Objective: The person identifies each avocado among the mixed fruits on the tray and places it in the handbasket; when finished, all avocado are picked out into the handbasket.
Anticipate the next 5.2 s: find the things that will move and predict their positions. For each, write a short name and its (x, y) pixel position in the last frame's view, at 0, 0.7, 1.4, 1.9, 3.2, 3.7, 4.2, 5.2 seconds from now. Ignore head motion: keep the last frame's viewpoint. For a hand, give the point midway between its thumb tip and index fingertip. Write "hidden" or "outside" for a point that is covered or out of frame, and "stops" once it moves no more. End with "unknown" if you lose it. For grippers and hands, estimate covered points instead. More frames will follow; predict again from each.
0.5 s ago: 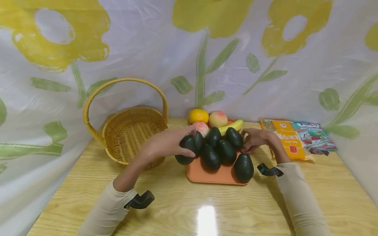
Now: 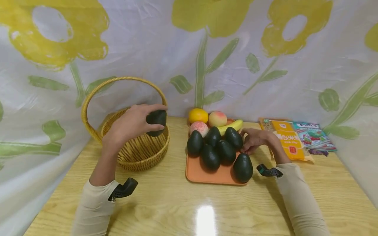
dark green avocado: (156, 123) (123, 122) (125, 129) stops
left hand: (161, 119) (127, 118) (128, 126) (127, 125) (162, 122) (195, 126) (196, 136) (196, 135)

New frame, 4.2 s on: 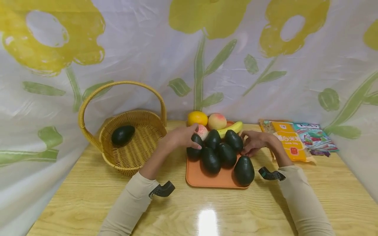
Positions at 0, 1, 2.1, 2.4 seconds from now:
dark green avocado: (194, 147) (194, 142) (160, 122) (144, 120)
left hand: (195, 139) (196, 138) (162, 118) (147, 114)

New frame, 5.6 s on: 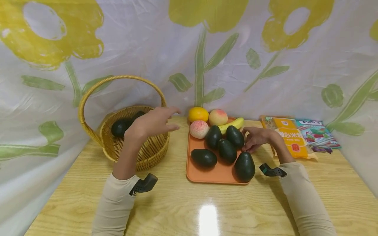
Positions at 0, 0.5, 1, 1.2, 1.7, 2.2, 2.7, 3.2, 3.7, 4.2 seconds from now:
dark green avocado: (204, 158) (204, 158) (204, 158) (204, 158) (205, 158) (205, 157) (205, 153) (191, 139) (167, 124) (149, 119)
left hand: (177, 121) (200, 140) (205, 153) (205, 157) (205, 160) (204, 160) (204, 155) (194, 139) (171, 123) (155, 116)

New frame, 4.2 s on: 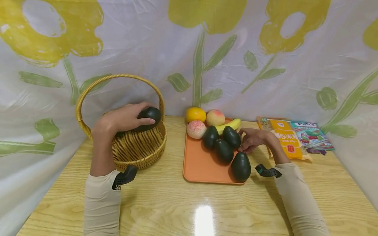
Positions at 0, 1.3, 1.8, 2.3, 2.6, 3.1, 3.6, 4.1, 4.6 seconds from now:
dark green avocado: (147, 119) (150, 128) stops
left hand: (153, 115) (149, 122) (149, 123) (148, 119) (148, 117) (156, 116) (183, 129) (210, 134) (211, 142)

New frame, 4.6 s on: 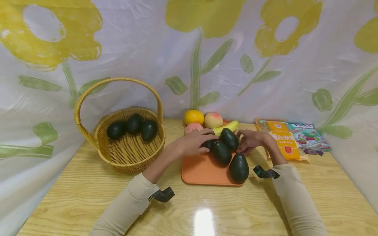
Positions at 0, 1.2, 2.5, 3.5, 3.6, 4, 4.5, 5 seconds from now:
dark green avocado: (208, 142) (204, 145) (181, 127) (120, 140) stops
left hand: (209, 144) (206, 145) (184, 126) (126, 137) (125, 138) (121, 138) (121, 137) (122, 135)

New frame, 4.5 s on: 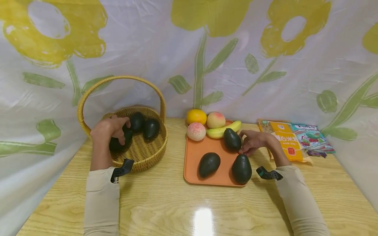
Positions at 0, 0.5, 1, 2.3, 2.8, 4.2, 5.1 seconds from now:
dark green avocado: (209, 165) (209, 165) (209, 165) (209, 165) (212, 167) (213, 148) (183, 120)
left hand: (123, 135) (125, 134) (137, 127) (202, 151) (205, 161) (210, 146) (179, 116)

